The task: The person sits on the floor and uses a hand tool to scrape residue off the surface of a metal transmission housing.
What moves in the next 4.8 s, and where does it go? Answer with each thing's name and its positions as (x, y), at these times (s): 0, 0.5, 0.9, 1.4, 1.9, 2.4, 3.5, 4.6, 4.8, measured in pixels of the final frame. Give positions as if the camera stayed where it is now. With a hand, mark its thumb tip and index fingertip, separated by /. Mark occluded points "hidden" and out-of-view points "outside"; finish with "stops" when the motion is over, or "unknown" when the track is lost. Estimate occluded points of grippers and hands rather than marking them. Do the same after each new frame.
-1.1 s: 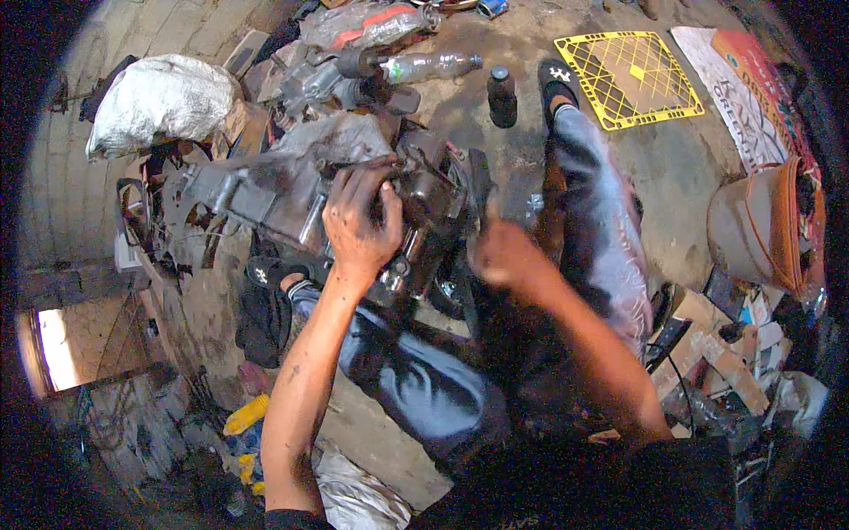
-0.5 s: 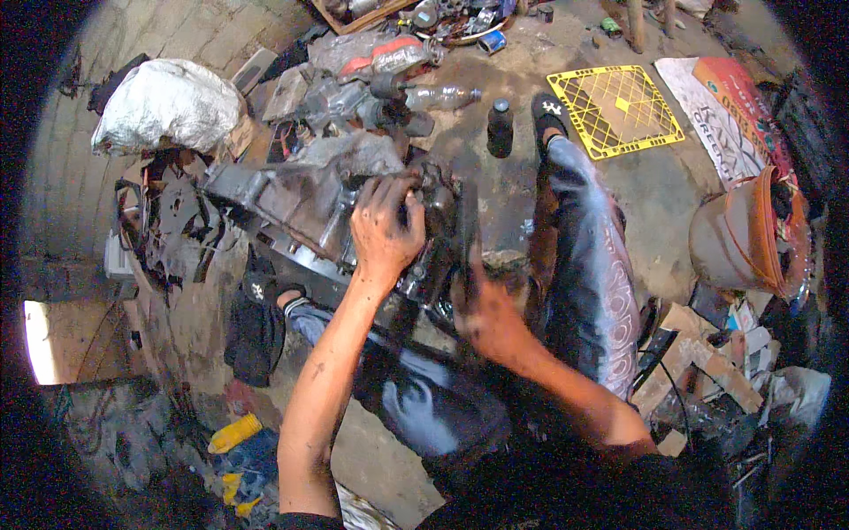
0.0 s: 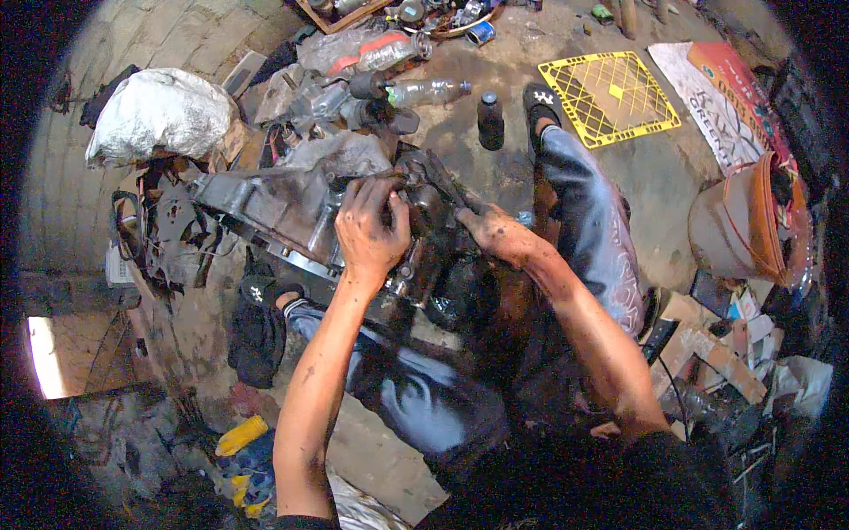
long dark scraping tool: (454, 193) (466, 230) (460, 231) (458, 251) (455, 289) (462, 253) (461, 246) (457, 273) (469, 236)
metal transmission housing: (334, 219) (347, 215) (359, 215) (357, 209) (356, 221) (348, 224) (358, 225) (346, 228) (348, 221)
left hand: (390, 196)/(392, 184) (386, 202)/(391, 183) (381, 202)/(388, 182) (383, 203)/(389, 185) (383, 200)/(389, 181) (411, 300)/(382, 269) (405, 211)/(397, 176) (403, 200)/(396, 185) (410, 195)/(403, 182)
right hand: (456, 229)/(459, 217) (440, 282)/(480, 230) (418, 286)/(457, 237) (425, 305)/(466, 255) (425, 340)/(473, 284) (431, 304)/(463, 258) (434, 297)/(475, 249) (437, 319)/(475, 271) (439, 280)/(476, 239)

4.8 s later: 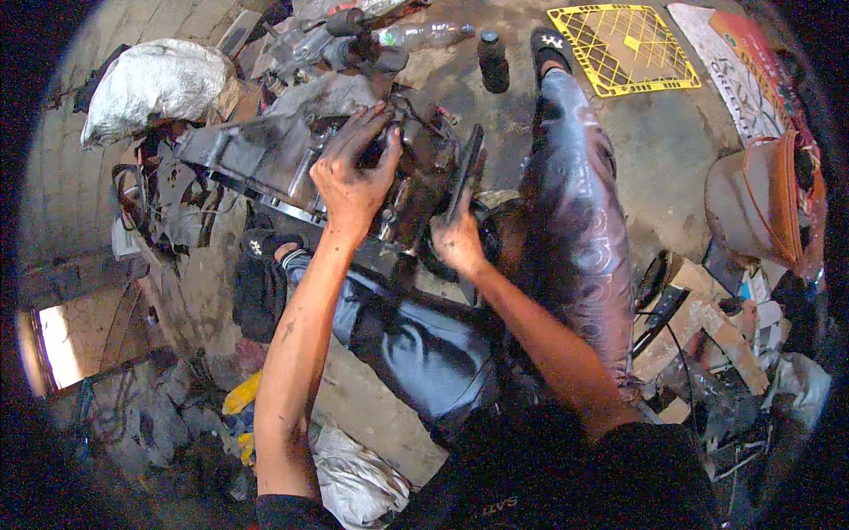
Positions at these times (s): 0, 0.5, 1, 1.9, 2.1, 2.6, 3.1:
long dark scraping tool: (464, 179) (449, 223) (460, 179) (459, 178) (450, 202) (430, 255) (414, 254)
metal transmission housing: (324, 164) (322, 166) (326, 159) (333, 155) (330, 160) (320, 176) (314, 185)
left hand: (391, 133)/(382, 120) (382, 135)/(377, 119) (381, 135)/(381, 121) (373, 138)/(378, 119) (372, 142)/(376, 125) (374, 142)/(376, 128) (384, 206)/(345, 153)
right hand: (432, 225)/(472, 183) (425, 272)/(468, 220) (431, 217)/(447, 180) (424, 226)/(466, 183) (420, 258)/(467, 208) (400, 287)/(451, 235) (365, 301)/(407, 255)

